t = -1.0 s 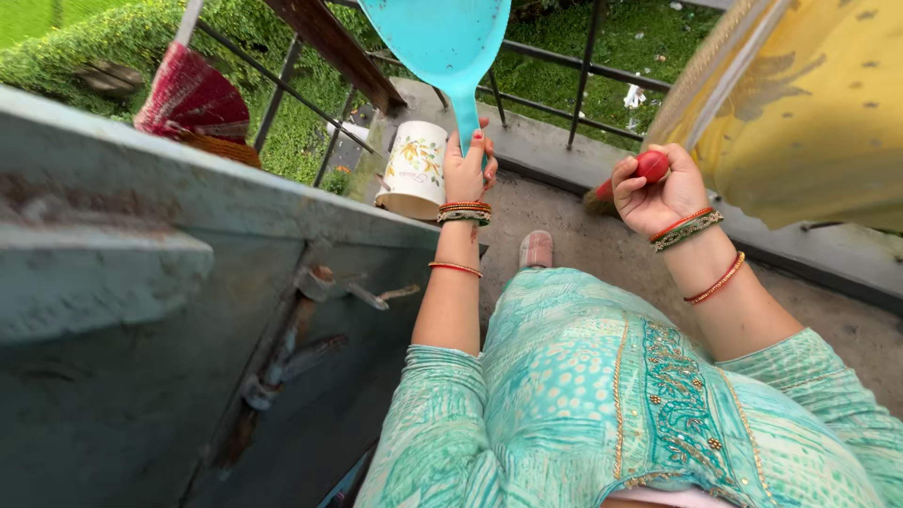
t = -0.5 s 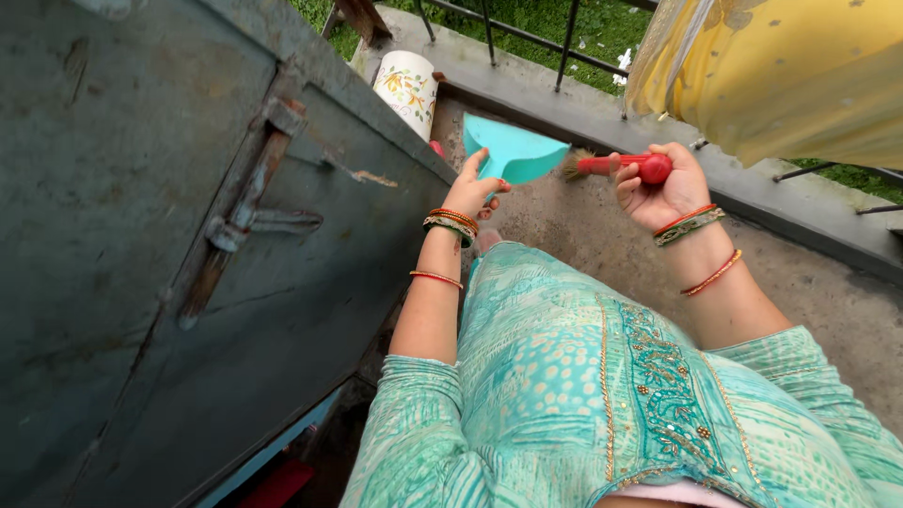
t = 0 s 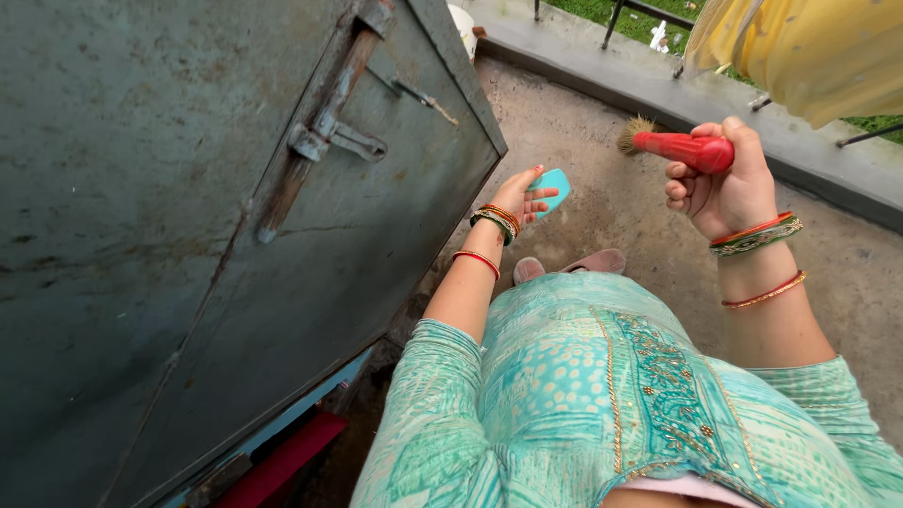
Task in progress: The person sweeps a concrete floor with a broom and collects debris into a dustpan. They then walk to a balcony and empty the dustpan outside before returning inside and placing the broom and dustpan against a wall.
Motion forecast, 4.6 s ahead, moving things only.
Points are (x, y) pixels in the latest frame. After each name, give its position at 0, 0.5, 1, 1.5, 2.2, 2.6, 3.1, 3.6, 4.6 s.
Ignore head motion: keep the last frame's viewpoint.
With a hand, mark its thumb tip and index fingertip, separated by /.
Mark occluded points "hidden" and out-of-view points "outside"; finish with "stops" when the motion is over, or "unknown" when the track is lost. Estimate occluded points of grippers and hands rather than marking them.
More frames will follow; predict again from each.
turquoise plastic dustpan: (552, 189) (528, 208) (522, 213) (506, 210) (506, 210) (506, 210) (506, 210) (506, 210) hidden
red-handled broom: (674, 145) (601, 177) (539, 136) (535, 131) (600, 160) (575, 240) (444, 324) (379, 399) outside
left hand: (538, 168)/(541, 170) (501, 204)/(505, 211) (496, 202)/(500, 211) (480, 197)/(463, 205) (482, 255)/(477, 245) (409, 386)/(388, 375) outside (301, 464)/(283, 449) outside
right hand: (734, 123)/(699, 137) (615, 150)/(602, 167) (536, 149)/(536, 131) (536, 144)/(533, 124) (591, 178)/(597, 147) (542, 200)/(551, 168) (420, 290)/(411, 273) (362, 364)/(364, 362) outside

